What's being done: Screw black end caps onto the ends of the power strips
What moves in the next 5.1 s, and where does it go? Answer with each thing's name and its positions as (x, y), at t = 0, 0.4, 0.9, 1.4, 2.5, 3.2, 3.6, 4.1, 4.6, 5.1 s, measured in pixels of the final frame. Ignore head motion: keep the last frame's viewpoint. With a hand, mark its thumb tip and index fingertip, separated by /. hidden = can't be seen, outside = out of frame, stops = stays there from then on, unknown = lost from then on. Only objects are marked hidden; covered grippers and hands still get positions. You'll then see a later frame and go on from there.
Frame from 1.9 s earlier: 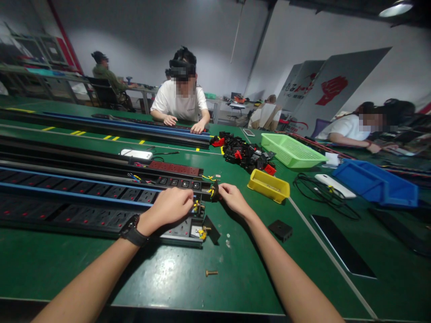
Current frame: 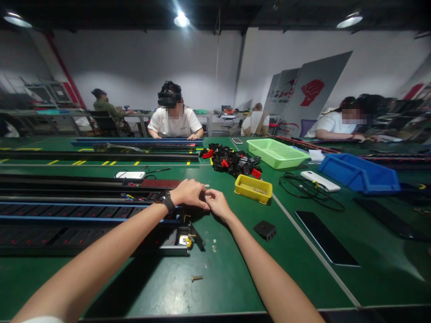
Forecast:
right hand: (204, 199)/(202, 196) (202, 198)/(203, 196) (203, 199)/(203, 198) (204, 198)/(204, 196) (203, 199)/(200, 200) (204, 202)/(203, 204) (204, 203)/(204, 205) (203, 202)/(202, 202) stops

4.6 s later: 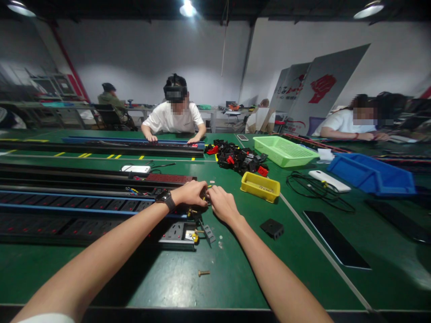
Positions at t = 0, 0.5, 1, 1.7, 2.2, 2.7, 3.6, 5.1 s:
left hand: (207, 204)/(207, 191) (206, 204)/(207, 191) (207, 206)/(207, 192) (211, 194)/(210, 179) (186, 226)/(188, 222) (185, 263)/(169, 280) (196, 271)/(194, 278) (195, 272)/(201, 273)
right hand: (210, 198)/(208, 197) (209, 196)/(208, 197) (209, 197)/(209, 199) (210, 199)/(208, 198) (210, 198)/(209, 198) (232, 192)/(231, 188) (245, 244)/(244, 253) (244, 243)/(244, 252)

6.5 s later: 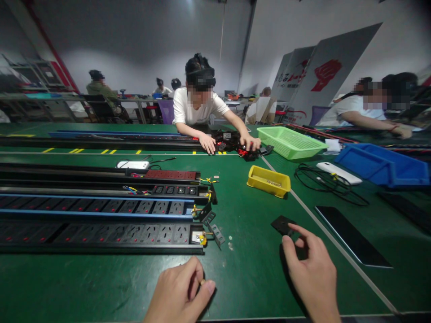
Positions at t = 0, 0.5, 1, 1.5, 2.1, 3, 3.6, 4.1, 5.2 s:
black rectangular end cap with center hole: (284, 225) (281, 226) (273, 223) (265, 227) (256, 234) stops
brass screw: hidden (203, 281) (203, 281) (202, 279) (202, 276) (203, 277) hidden hidden (215, 291)
left hand: (211, 281)/(197, 294) (211, 279)/(199, 293) (210, 279)/(200, 290) (207, 277)/(201, 287) (205, 276)/(203, 285) (203, 278)/(203, 286) (206, 276)/(208, 283) (211, 279)/(206, 289) (212, 282)/(204, 294)
right hand: (288, 236)/(291, 228) (273, 237)/(281, 217) (268, 240)/(268, 222) (263, 243)/(259, 230) (260, 247)/(252, 241) stops

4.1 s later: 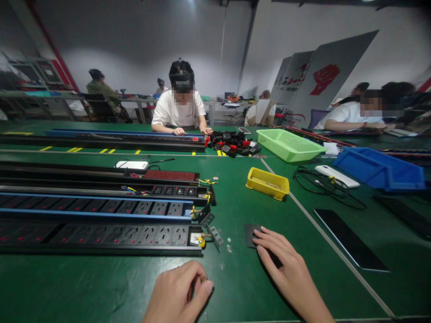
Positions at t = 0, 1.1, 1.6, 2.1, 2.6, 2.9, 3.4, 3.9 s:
left hand: (209, 282)/(204, 292) (210, 285)/(202, 297) (209, 284)/(203, 297) (210, 283)/(200, 303) (206, 292)/(201, 298) (207, 297)/(201, 300) (203, 286)/(198, 295) (203, 285)/(197, 297)

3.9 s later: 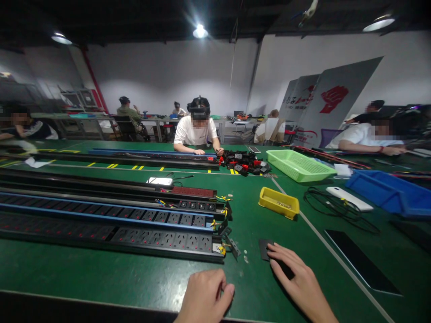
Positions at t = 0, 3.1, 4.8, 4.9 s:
right hand: (271, 262)/(267, 255) (232, 199)/(232, 201) stops

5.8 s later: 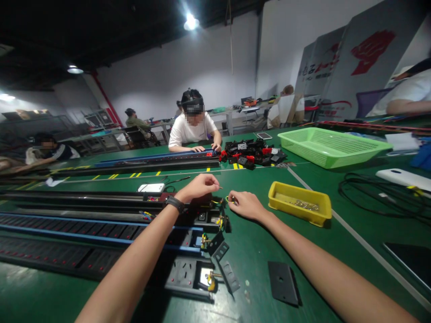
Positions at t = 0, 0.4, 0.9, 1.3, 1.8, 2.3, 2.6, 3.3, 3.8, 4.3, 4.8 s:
brass screw: (220, 188) (218, 193) (220, 198) (222, 199) (223, 199) (226, 201) (227, 201) (225, 199) (224, 199) hidden hidden
left hand: (220, 188)/(218, 188) (218, 193)/(217, 193) (220, 200)/(219, 197) (221, 200)/(220, 198) stops
right hand: (231, 202)/(230, 202) (231, 202)/(230, 201) (231, 202)/(230, 201) (231, 202)/(230, 201) (231, 202)/(230, 201) (234, 203)/(230, 200) (233, 198)/(230, 199) (231, 197)/(226, 198) (230, 198)/(226, 198) stops

